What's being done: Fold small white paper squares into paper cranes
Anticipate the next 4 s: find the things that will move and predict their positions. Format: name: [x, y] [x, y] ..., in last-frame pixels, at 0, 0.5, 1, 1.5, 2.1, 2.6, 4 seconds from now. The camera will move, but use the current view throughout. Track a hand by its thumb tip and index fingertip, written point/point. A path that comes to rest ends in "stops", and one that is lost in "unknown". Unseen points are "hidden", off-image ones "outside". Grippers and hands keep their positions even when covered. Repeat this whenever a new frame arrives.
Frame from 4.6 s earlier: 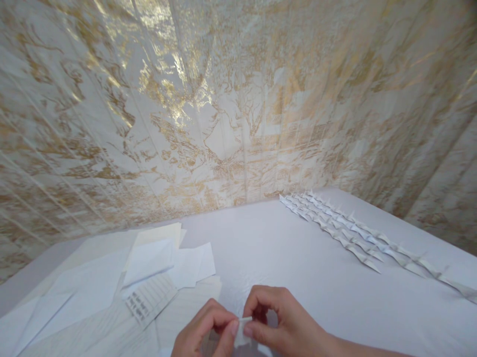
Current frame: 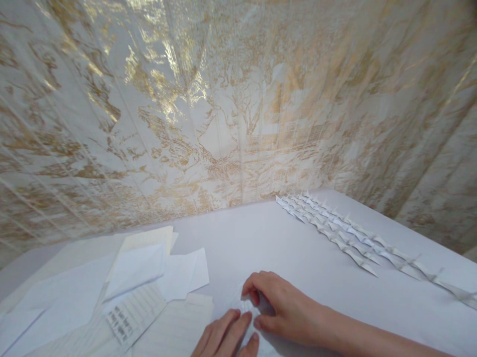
small folded white paper: [249, 325] [249, 332] [249, 321] [252, 342] [254, 334] [254, 336] [257, 331]
right hand: [265, 322]/[246, 302] [264, 324]/[245, 302] [255, 332]/[259, 333] [265, 351]/[261, 352] [259, 344]/[264, 348] [261, 348]/[266, 351] [268, 341]/[273, 353]

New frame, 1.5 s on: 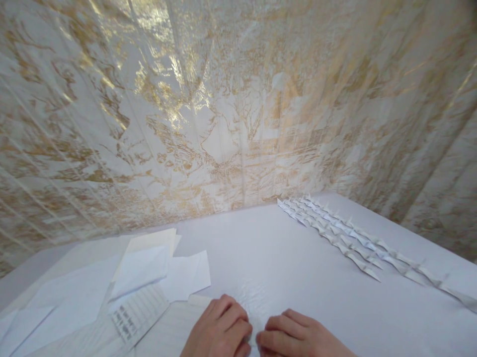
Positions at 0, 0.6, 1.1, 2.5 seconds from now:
small folded white paper: [253, 344] [256, 337] [256, 339] [258, 334]
left hand: [254, 332]/[250, 338] [240, 327]/[246, 338] [240, 323]/[247, 337] [243, 333]/[248, 339]
right hand: [266, 354]/[262, 355] [259, 347]/[265, 351] [262, 351]/[267, 354] [269, 344]/[274, 356]

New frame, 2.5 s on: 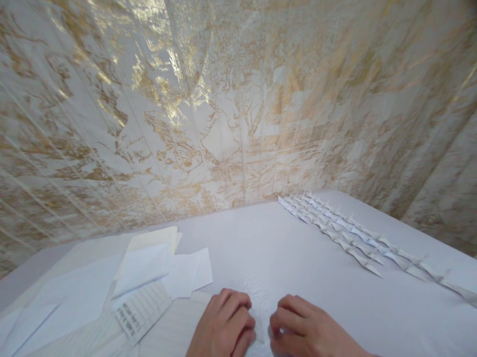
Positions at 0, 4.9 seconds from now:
right hand: [271, 339]/[276, 352] outside/[272, 353]

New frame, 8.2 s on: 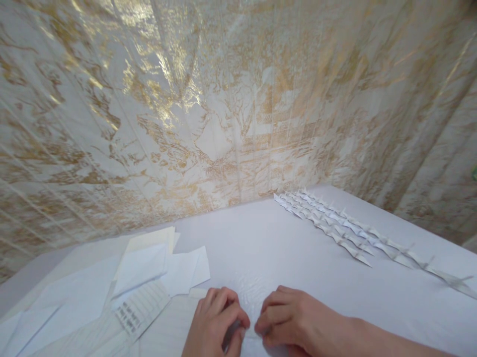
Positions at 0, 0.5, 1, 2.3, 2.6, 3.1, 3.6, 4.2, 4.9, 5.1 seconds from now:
small folded white paper: [251, 335] [252, 328] [242, 313] [246, 316] [243, 319] [242, 328] [243, 327] [246, 319] stops
left hand: [233, 328]/[244, 330] [239, 323]/[246, 331] [240, 313]/[236, 329] unknown
right hand: [275, 342]/outside [263, 335]/[257, 331] [244, 315]/[246, 324] [258, 321]/[248, 317] [252, 318]/[250, 317] [256, 322]/[247, 324] [248, 315]/[249, 323] [259, 305]/[248, 313] [249, 310]/[246, 313] [249, 313]/[245, 310]

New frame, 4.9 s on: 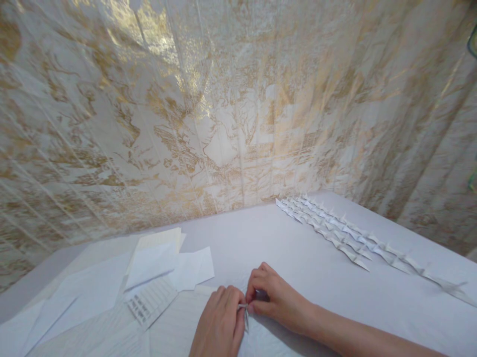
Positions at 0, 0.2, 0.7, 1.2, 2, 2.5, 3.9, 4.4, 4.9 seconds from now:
small folded white paper: [245, 314] [244, 316] [241, 313] [240, 316] [233, 290] [231, 299] [237, 299] [232, 295] [232, 295]
left hand: [235, 308]/[243, 314] [237, 306]/[245, 315] [236, 306]/[243, 311] [238, 302]/[243, 308] [235, 285]/[234, 280] [245, 297]/[248, 300] [238, 290]/[242, 296] [242, 291]/[240, 300] [237, 288]/[240, 297]
right hand: [250, 308]/[247, 310] [250, 310]/[247, 308] [248, 309]/[246, 310] [243, 316]/[245, 307] [239, 287]/[245, 289] [238, 296]/[234, 303] [245, 293]/[235, 303] [235, 287]/[240, 292] [233, 286]/[239, 293]

